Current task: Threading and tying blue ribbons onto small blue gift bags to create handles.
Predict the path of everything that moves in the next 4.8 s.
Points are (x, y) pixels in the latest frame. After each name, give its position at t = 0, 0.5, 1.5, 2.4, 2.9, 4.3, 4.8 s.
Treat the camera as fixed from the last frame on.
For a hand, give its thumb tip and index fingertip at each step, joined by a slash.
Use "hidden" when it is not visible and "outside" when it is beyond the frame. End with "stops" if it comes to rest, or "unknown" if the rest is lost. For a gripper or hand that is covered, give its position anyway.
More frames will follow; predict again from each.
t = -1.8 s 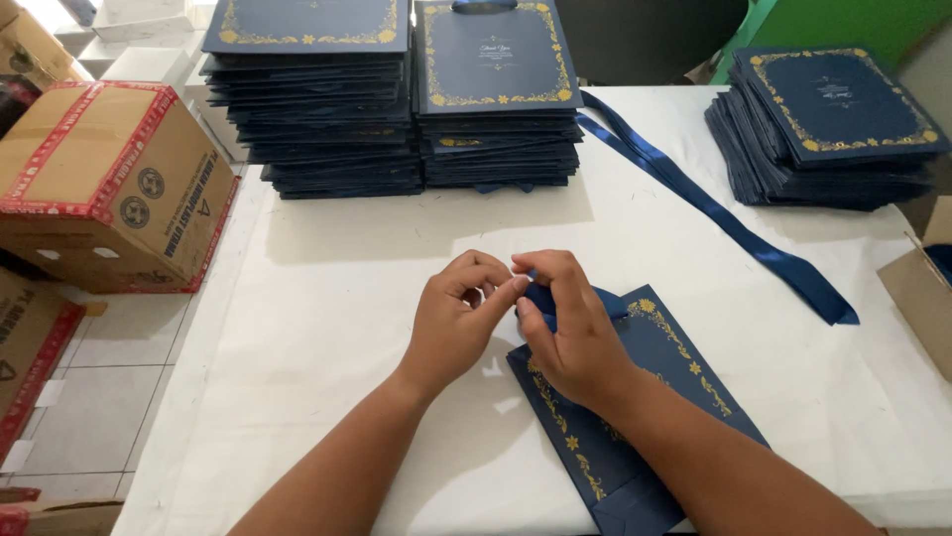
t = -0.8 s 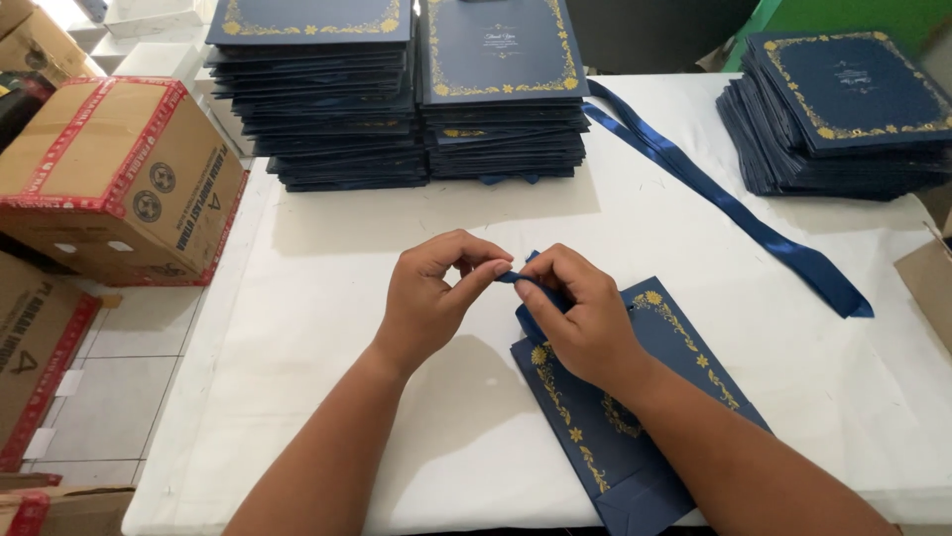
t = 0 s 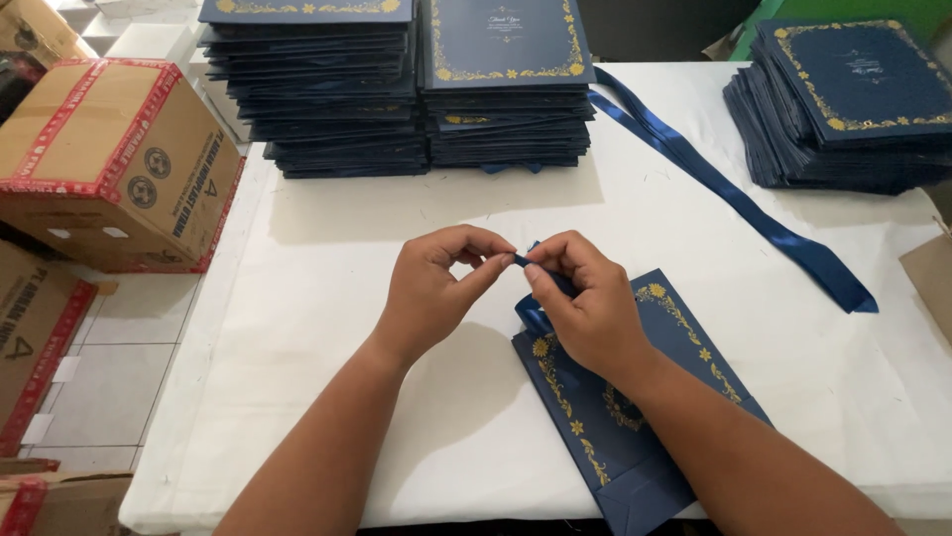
navy gift bag with gold floral border: (641, 396) (641, 396) (641, 396) (641, 396) (643, 401) (624, 397) (617, 410)
blue satin ribbon: (535, 290) (541, 285) (538, 304) (550, 290) (751, 307) (650, 294) (589, 298)
left hand: (509, 259)/(512, 248) (509, 270)/(517, 264) (511, 254)/(526, 256) (529, 258)/(526, 242) (565, 363)/(554, 329) (550, 353)/(573, 344) (500, 298)/(516, 259)
right hand: (535, 264)/(529, 264) (533, 273)/(525, 273) (530, 258)/(525, 262) (549, 245)/(545, 246) (898, 298)/(900, 302) (572, 352)/(581, 348) (545, 376)/(563, 348)

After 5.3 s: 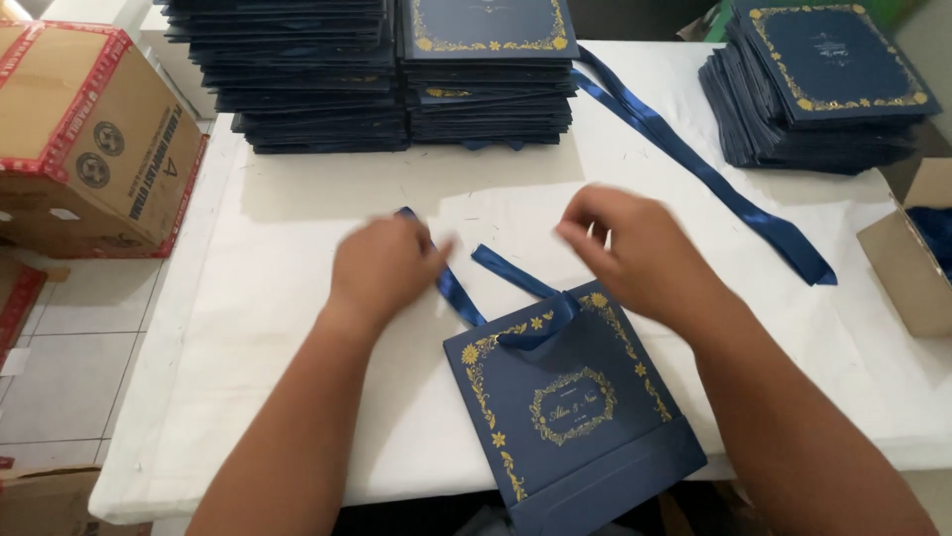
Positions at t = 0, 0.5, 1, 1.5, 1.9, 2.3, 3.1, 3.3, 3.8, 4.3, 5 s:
navy gift bag with gold floral border: (574, 409) (516, 400) (512, 398) (513, 397) (526, 397) (529, 401) (528, 387) stops
blue satin ribbon: (533, 333) (515, 312) (501, 302) (509, 308) (508, 307) (514, 310) (499, 297) (497, 299) (496, 295) (496, 247) (492, 241)
left hand: (450, 243)/(425, 259) (446, 259)/(439, 258) (443, 255)/(433, 262) (452, 257)/(438, 269) (456, 254)/(445, 265) (464, 231)/(436, 235) (461, 176)/(457, 145) (486, 195)/(477, 140) (461, 173)/(472, 136) (487, 177)/(492, 154) (474, 151)/(474, 147)
right hand: (564, 229)/(566, 233) (538, 257)/(552, 264) (543, 297)/(533, 301) (536, 267)/(554, 279) (539, 230)/(547, 241) (529, 209)/(553, 224) (508, 170)/(513, 171) (509, 173)/(513, 172) (506, 168)/(502, 164) (498, 171)/(500, 176) (485, 180)/(484, 178)

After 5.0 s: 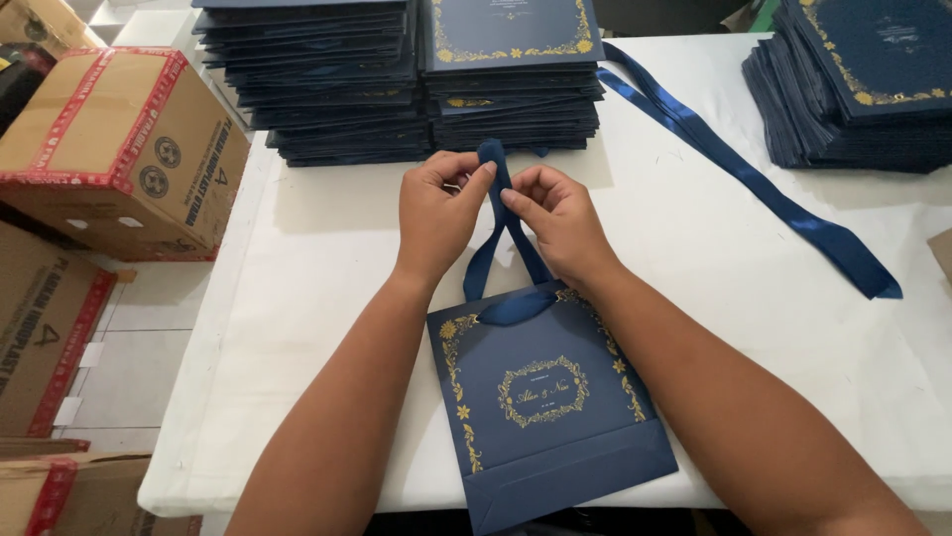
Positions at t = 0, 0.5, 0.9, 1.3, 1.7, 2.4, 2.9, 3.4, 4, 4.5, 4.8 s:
navy gift bag with gold floral border: (547, 400) (547, 400) (547, 400) (547, 400) (547, 400) (534, 330) (543, 289) (537, 305) (520, 324) (514, 334) (518, 332)
blue satin ribbon: (510, 253) (513, 251) (515, 250) (515, 249) (507, 258) (489, 194) (514, 181) (507, 194) (483, 218) (476, 237) (485, 234)
left hand: (491, 164)/(491, 159) (502, 168)/(503, 163) (497, 190)/(505, 166) (503, 191)/(509, 169) (495, 175)/(499, 184) (442, 131)/(461, 123) (499, 173)/(479, 105) (490, 210)/(481, 111) (461, 221)/(471, 148) (472, 230)/(463, 141) (484, 227)/(488, 130)
right hand: (503, 191)/(503, 190) (500, 186)/(497, 192) (502, 194)/(502, 199) (497, 193)/(502, 200) (487, 213)/(506, 182) (519, 193)/(509, 206) (520, 171)/(512, 169) (508, 188)/(515, 201) (476, 226)/(481, 233) (491, 230)/(495, 233) (498, 225)/(504, 232)

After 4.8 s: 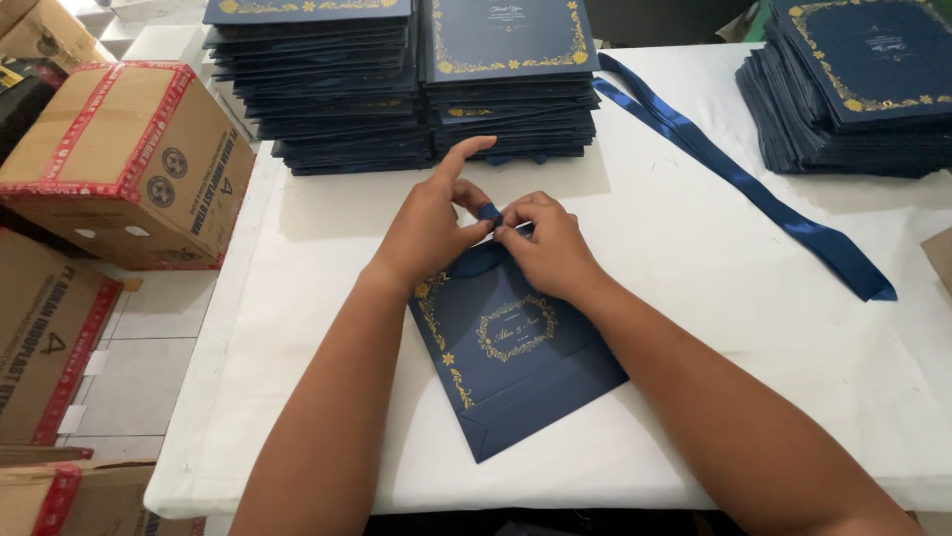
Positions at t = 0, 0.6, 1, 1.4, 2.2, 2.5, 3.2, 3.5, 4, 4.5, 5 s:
blue satin ribbon: (486, 238) (492, 226) (495, 221) (504, 220) (498, 224) (499, 226) (503, 226) (510, 226) (510, 236) (497, 245) (501, 239)
left hand: (485, 232)/(489, 138) (489, 215)/(487, 135) (495, 208)/(492, 130) (511, 201)/(505, 127) (500, 188)/(502, 185) (497, 182)/(502, 179) (500, 171)/(505, 154) (514, 208)/(529, 169) (511, 203)/(524, 207) (506, 201)/(517, 207) (515, 201)/(517, 211)
right hand: (499, 230)/(505, 236) (512, 223)/(506, 222) (505, 202)/(507, 219) (517, 200)/(515, 187) (507, 198)/(516, 191) (509, 196)/(506, 198) (508, 192)/(501, 197) (514, 194)/(515, 185) (499, 216)/(509, 179) (512, 193)/(520, 189) (528, 175)/(517, 186)

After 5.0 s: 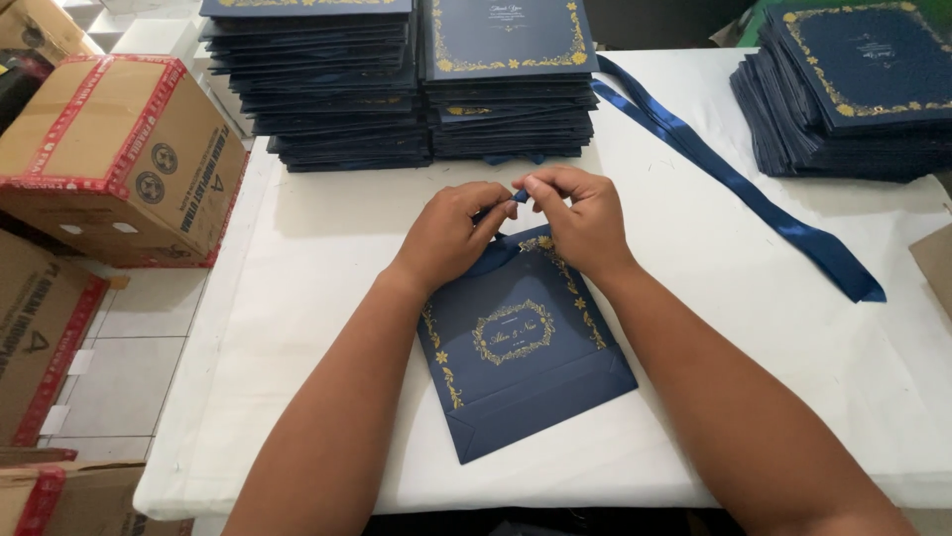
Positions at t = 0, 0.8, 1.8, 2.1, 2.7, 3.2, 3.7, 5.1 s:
navy gift bag with gold floral border: (518, 339) (518, 339) (518, 339) (518, 339) (554, 326) (638, 450) (640, 501) (745, 47)
blue satin ribbon: (501, 238) (498, 243) (499, 238) (498, 242) (547, 176) (662, 480) (641, 529) outside
left hand: (516, 200)/(517, 210) (507, 206)/(514, 213) (509, 203)/(518, 212) (510, 208)/(519, 217) (486, 220)/(480, 243) (522, 502)/(532, 505) outside (547, 165)/(536, 142)
right hand: (529, 175)/(518, 185) (512, 211)/(520, 203) (537, 178)/(534, 187) (521, 206)/(519, 202) (610, 112)/(617, 110) (660, 400)/(696, 357) outside/(689, 503) (743, 164)/(782, 113)

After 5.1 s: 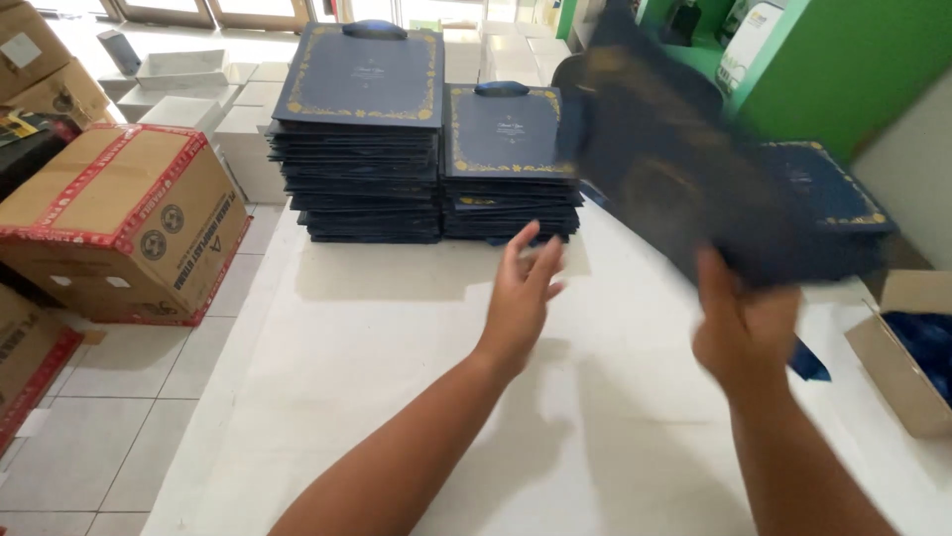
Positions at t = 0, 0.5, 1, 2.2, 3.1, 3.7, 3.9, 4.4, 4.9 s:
navy gift bag with gold floral border: (699, 171) (507, 128) (514, 132) stops
blue satin ribbon: (617, 30) (498, 86) (508, 86) (508, 86) hidden hidden hidden hidden hidden
navy gift bag with gold floral border: (811, 183) (811, 183) (811, 183) (549, 377) (545, 384) (544, 390) (548, 387) stops
blue satin ribbon: hidden hidden hidden hidden hidden (702, 263) (658, 256) (656, 299) (659, 290)
left hand: (550, 245)/(538, 226) (547, 303)/(544, 311) (549, 315)/(547, 317) (556, 396)/(548, 324) (520, 364)/(495, 299) (523, 369)/(503, 293) (549, 370)/(538, 253) (562, 361)/(561, 304) (569, 396)/(568, 352)
right hand: (704, 254)/(729, 218) (498, 181)/(501, 141) (561, 165)/(574, 115) (582, 360)/(584, 329) (569, 349)/(574, 306) (738, 277)/(735, 283) (651, 291)/(642, 276) (728, 246)/(719, 253) (610, 401)/(605, 387)

